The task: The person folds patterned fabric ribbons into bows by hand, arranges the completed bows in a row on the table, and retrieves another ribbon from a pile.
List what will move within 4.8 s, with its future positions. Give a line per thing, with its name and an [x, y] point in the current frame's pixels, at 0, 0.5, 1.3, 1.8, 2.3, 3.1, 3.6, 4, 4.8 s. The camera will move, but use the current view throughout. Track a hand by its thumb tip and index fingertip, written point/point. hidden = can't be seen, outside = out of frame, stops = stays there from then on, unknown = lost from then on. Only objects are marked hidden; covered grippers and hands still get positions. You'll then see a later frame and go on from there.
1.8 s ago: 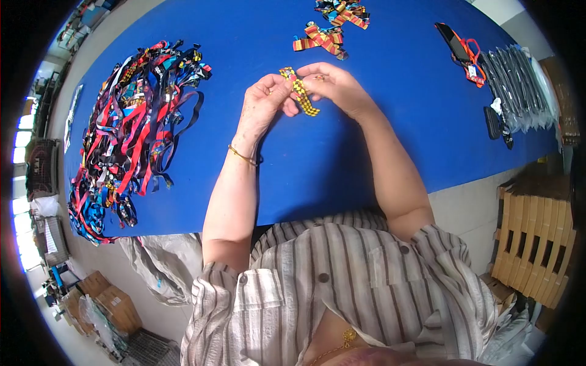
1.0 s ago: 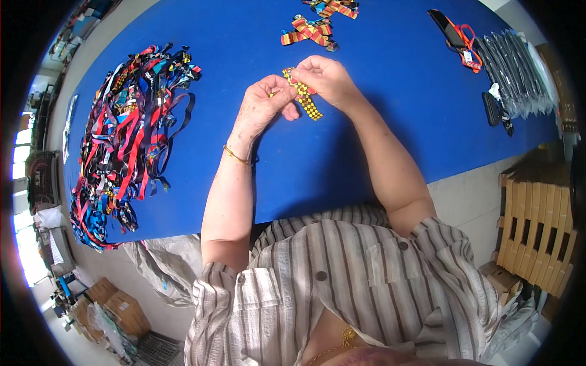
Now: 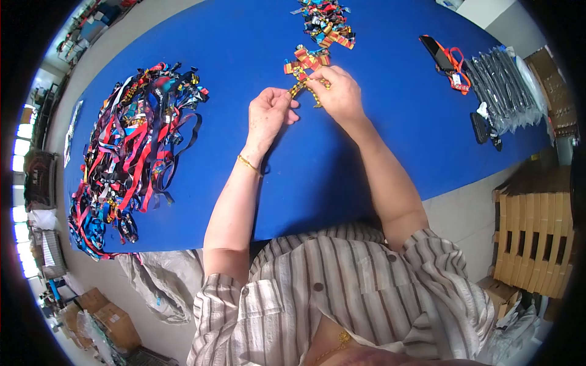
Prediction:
yellow and black checkered ribbon bow: [307, 85] [303, 62] [303, 57] stops
left hand: [288, 93]/[290, 96] [289, 70]/[285, 77] [290, 74]/[289, 64] [292, 74]/[290, 68] [290, 74]/[290, 69] stops
right hand: [310, 82]/[315, 78] [312, 58]/[317, 56] [311, 56]/[314, 54] [311, 55]/[314, 51] [310, 54]/[315, 47] [344, 41]/[343, 46] [341, 41]/[341, 47] [341, 42]/[340, 47] [307, 59]/[316, 40]

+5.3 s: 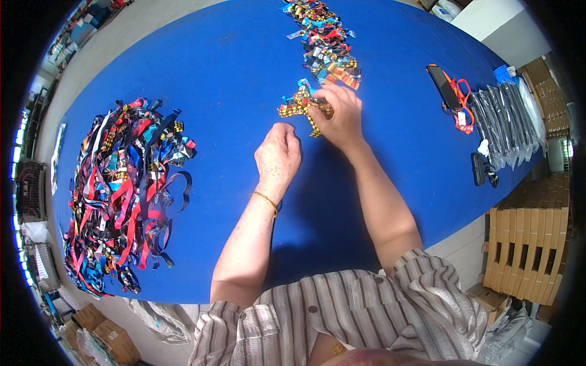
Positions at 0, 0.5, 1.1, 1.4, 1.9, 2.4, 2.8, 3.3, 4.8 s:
yellow and black checkered ribbon bow: [306, 104] [306, 105] [307, 105] [306, 107] [309, 106] [306, 105] [308, 104] [306, 107] [393, 15]
small stack of striped and teal ribbon bows: [302, 99] [301, 99] [299, 101] [298, 103] [300, 101] [296, 101] [297, 100] [297, 104] [385, 10]
right hand: [310, 109]/[317, 95] [306, 111]/[317, 93] [308, 113]/[315, 98] [309, 113]/[315, 101] [310, 110]/[316, 100] [309, 110]/[316, 101] [309, 110]/[315, 100] [311, 113]/[317, 105] [395, 17]/[396, 15]

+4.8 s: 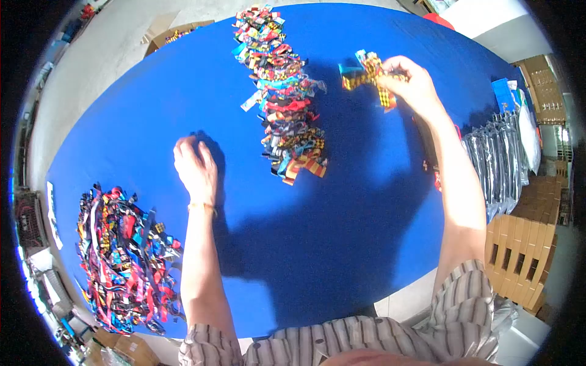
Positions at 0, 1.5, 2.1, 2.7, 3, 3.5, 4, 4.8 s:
yellow and black checkered ribbon bow: [376, 76] [307, 20] [306, 19] [306, 28] [309, 24] stops
small stack of striped and teal ribbon bows: [365, 71] [300, 17] [299, 15] [297, 24] [302, 21] stops
left hand: [202, 146]/[195, 142] [202, 130]/[186, 119] [202, 129]/[186, 119] unknown
right hand: [378, 82]/[381, 73] [302, 14]/[303, 14] [306, 13]/[307, 3] [305, 20]/[301, 14] [324, 12]/[321, 3] [358, 237]/[350, 224] [347, 297]/[336, 286] [349, 304]/[342, 302]

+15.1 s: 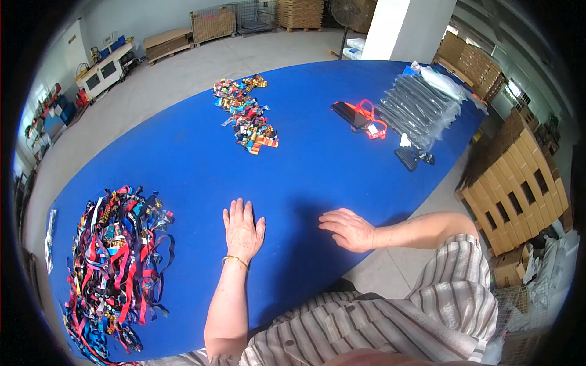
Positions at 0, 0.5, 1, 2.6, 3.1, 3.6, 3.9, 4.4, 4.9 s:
blue ribbon: hidden hidden hidden hidden hidden [130, 228] [130, 228] [205, 229] [217, 228]
left hand: [261, 220]/[247, 203] [262, 219]/[248, 202] [239, 226]/[235, 215] [140, 250]/[131, 250] [139, 244]/[136, 244] [139, 236]/[132, 235] [134, 234]/[130, 234] [227, 238]/[227, 232] [248, 236]/[249, 229]
right hand: [337, 238]/[323, 225] [336, 235]/[322, 224] [269, 227]/[261, 224] [254, 222]/[247, 219] [254, 223]/[247, 219] [254, 222]/[247, 218] [254, 223]/[247, 219] [255, 225]/[244, 219] [257, 230]/[245, 225]

